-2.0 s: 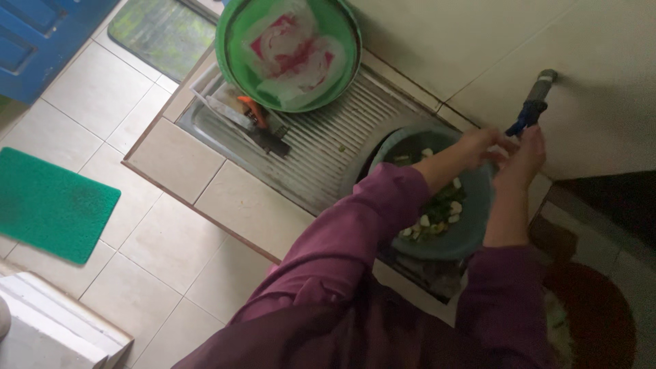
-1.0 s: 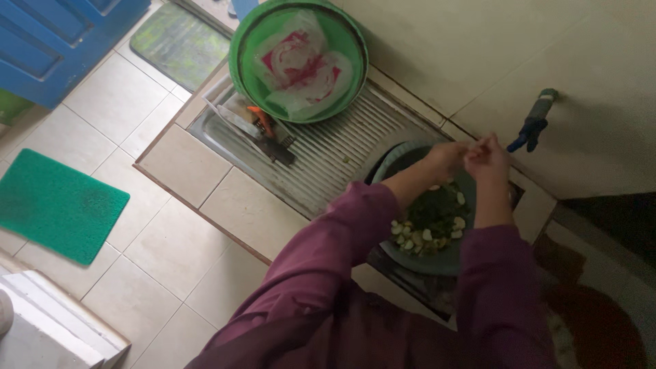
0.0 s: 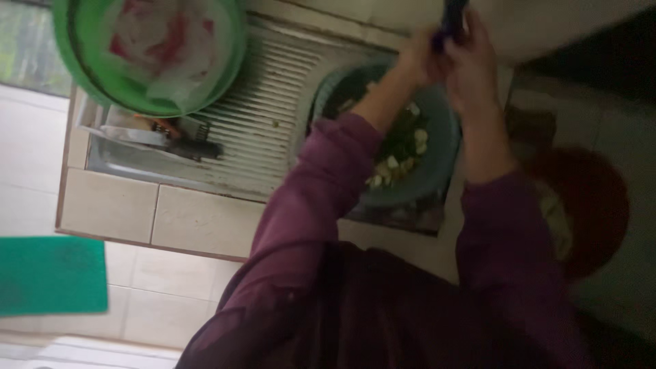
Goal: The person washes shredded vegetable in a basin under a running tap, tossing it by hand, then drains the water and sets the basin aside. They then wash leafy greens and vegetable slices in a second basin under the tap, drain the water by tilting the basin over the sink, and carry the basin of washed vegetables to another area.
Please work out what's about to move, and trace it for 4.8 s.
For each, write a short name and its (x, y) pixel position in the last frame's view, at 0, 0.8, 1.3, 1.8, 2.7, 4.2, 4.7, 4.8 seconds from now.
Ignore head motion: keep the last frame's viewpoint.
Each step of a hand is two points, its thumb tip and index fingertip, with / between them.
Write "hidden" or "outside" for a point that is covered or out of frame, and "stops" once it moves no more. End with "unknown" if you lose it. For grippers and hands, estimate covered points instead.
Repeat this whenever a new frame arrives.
grey-green plastic basin of leafy greens and vegetable slices: (387, 135) (387, 135) (382, 131) (381, 132) (366, 144) (281, 162) stops
left hand: (452, 11)/(469, 18) (363, 115)/(361, 97) (333, 158)/(330, 143) (333, 165)/(333, 144) (295, 159)/(285, 132) (223, 194)/(202, 154) (230, 194)/(206, 156) (232, 193)/(208, 155)
right hand: (455, 41)/(463, 14) (435, 47)/(434, 59) (435, 51)/(430, 61) unknown

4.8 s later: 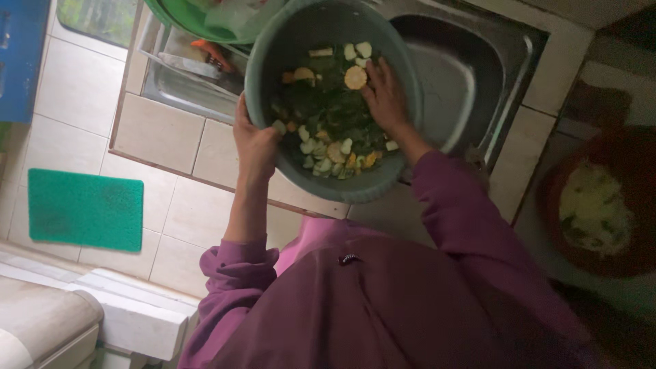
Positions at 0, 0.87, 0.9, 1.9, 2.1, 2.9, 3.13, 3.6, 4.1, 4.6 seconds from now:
left hand: (277, 126)/(258, 85) (285, 130)/(263, 83) (285, 130)/(263, 83) (285, 136)/(266, 86) (286, 138)/(269, 89) (271, 139)/(255, 94) (274, 141)/(258, 97) (284, 136)/(266, 89) stops
right hand: (362, 86)/(368, 58) (365, 85)/(367, 61) (365, 85)/(367, 61) (367, 79)/(369, 53) (363, 83)/(365, 58) (359, 98)/(362, 76) (371, 92)/(369, 71) (368, 95)/(366, 69) (359, 97)/(359, 72) (362, 99)/(359, 74)

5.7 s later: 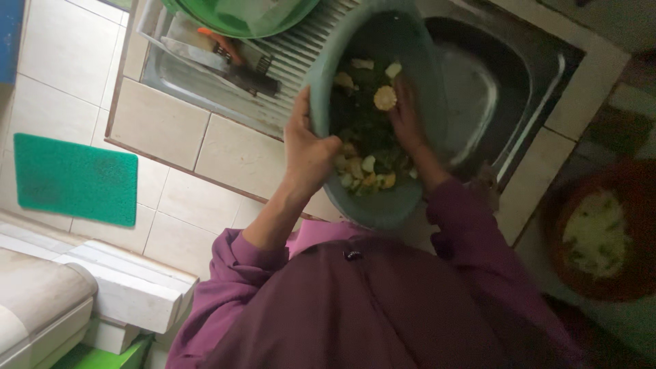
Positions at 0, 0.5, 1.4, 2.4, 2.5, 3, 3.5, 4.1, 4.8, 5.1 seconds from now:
grey-green plastic basin of leafy greens and vegetable slices: (375, 113) (376, 111) (378, 108) (368, 105) (367, 105) (368, 105) (369, 106) (357, 105) (373, 101) (375, 101)
left hand: (337, 138)/(320, 81) (352, 123)/(337, 61) (361, 121)/(356, 60) (367, 123)/(353, 64) (369, 119)/(354, 62) (404, 118)/(381, 57) (404, 119)/(382, 59) (341, 108)/(333, 54) (408, 117)/(398, 57) (414, 117)/(403, 56)
right hand: (387, 101)/(395, 72) (391, 104)/(400, 75) (397, 104)/(403, 75) (372, 106)/(374, 75) (370, 102)/(374, 73) (367, 100)/(363, 78) (363, 105)/(369, 81) (387, 113)/(394, 87) (407, 90)/(391, 60) (407, 89)/(393, 62)

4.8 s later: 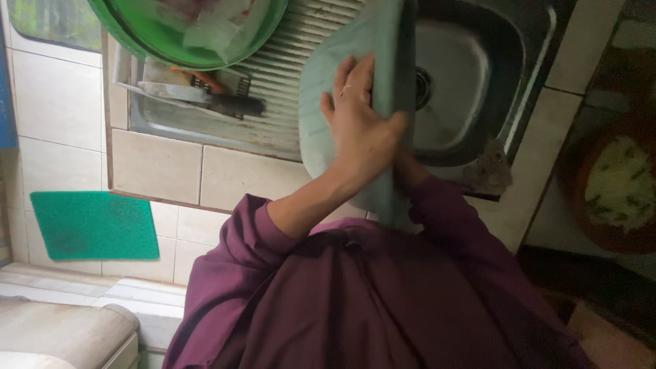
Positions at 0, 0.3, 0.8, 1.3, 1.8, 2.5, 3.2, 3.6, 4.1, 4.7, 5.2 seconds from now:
grey-green plastic basin of leafy greens and vegetable slices: (359, 105) (361, 105) (367, 105) (369, 107) (374, 107) (349, 105) (347, 106) (346, 106) (347, 106) (348, 106) (350, 113)
left hand: (399, 115)/(375, 55) (404, 114)/(380, 53) (421, 119)/(390, 52) (415, 127)/(398, 54) (426, 122)/(410, 50) (401, 128)/(388, 52) (403, 132)/(388, 56) (403, 134)/(386, 58) (406, 137)/(390, 63) (410, 133)/(392, 59) (406, 124)/(377, 60)
right hand: (392, 85)/(368, 58) (392, 84)/(371, 60) (400, 85)/(376, 66) (404, 89)/(379, 70) (406, 94)/(381, 74) (390, 106)/(365, 87) (379, 110)/(356, 92) (369, 115)/(351, 96) (359, 121)/(353, 101) (357, 122)/(356, 102) (350, 117)/(348, 94)

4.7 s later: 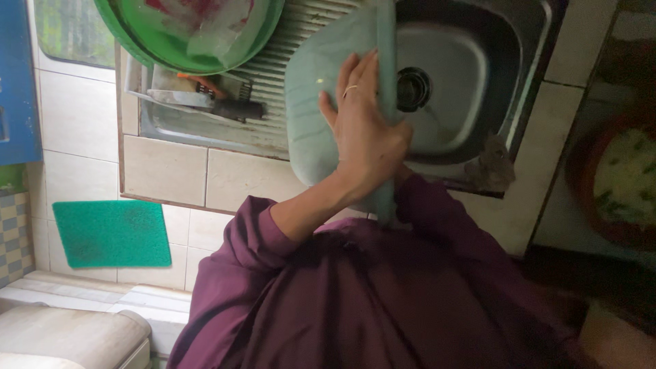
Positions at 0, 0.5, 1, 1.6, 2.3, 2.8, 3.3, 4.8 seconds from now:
grey-green plastic basin of leafy greens and vegetable slices: (343, 105) (345, 112) (354, 131) (331, 134) (326, 139) (340, 148) outside (555, 139)
left hand: (398, 125)/(377, 52) (395, 117)/(363, 54) (335, 135)/(305, 90) (268, 178)/(240, 155) (261, 152)/(225, 121) (262, 157)/(255, 125) (518, 141)/(515, 128) (432, 176)/(432, 145)
right hand: (356, 122)/(355, 103) (348, 117)/(347, 95) (345, 114)/(342, 93) (330, 127)/(328, 92) (327, 146)/(312, 131) (426, 153)/(450, 122) outside outside

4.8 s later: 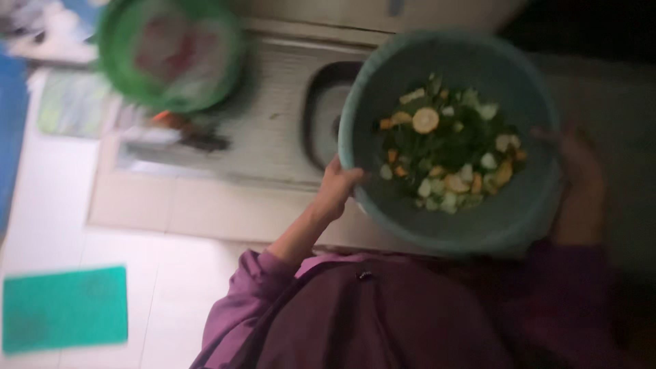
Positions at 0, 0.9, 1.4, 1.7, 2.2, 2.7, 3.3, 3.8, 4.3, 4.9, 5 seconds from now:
grey-green plastic basin of leafy greens and vegetable slices: (451, 141) outside outside outside outside outside outside outside outside outside outside
left hand: (362, 173)/(362, 153) outside outside outside outside outside outside outside outside outside outside
right hand: (533, 128)/(551, 115) (122, 311)/(119, 293) outside outside outside outside outside outside outside outside outside

